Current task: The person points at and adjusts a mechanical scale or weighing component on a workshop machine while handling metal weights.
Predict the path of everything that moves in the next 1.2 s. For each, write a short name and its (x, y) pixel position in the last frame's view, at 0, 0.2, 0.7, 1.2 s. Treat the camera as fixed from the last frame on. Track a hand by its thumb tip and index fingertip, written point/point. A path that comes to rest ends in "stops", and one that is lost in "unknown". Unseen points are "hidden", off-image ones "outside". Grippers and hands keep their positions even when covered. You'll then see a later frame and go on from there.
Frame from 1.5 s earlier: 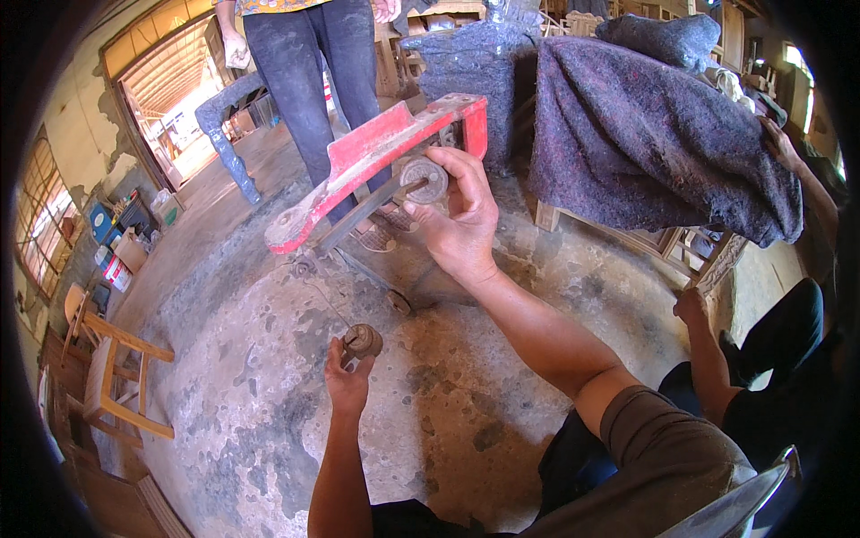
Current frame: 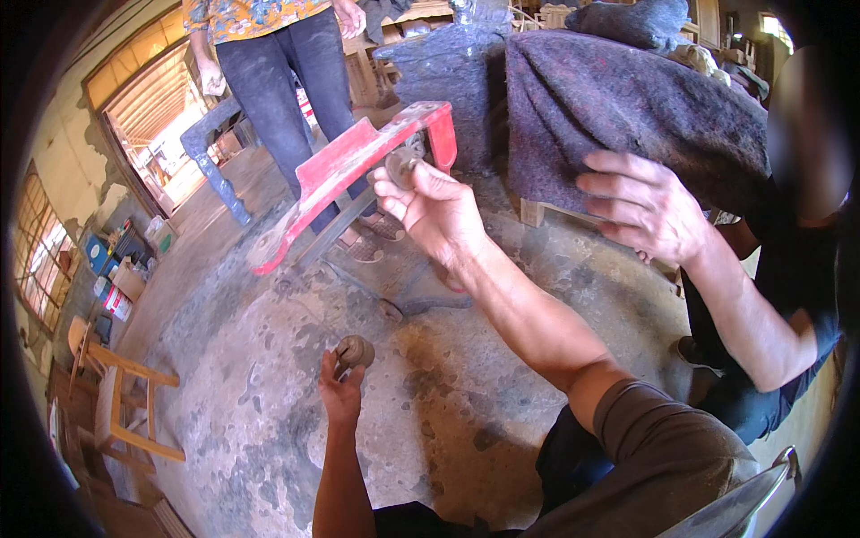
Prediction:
round slotted metal weight: (402, 165) (399, 172) (414, 156) (478, 86)
right hand: (424, 165)/(394, 157) (393, 190)/(396, 152) (416, 150)/(385, 175) (497, 117)/(466, 101)

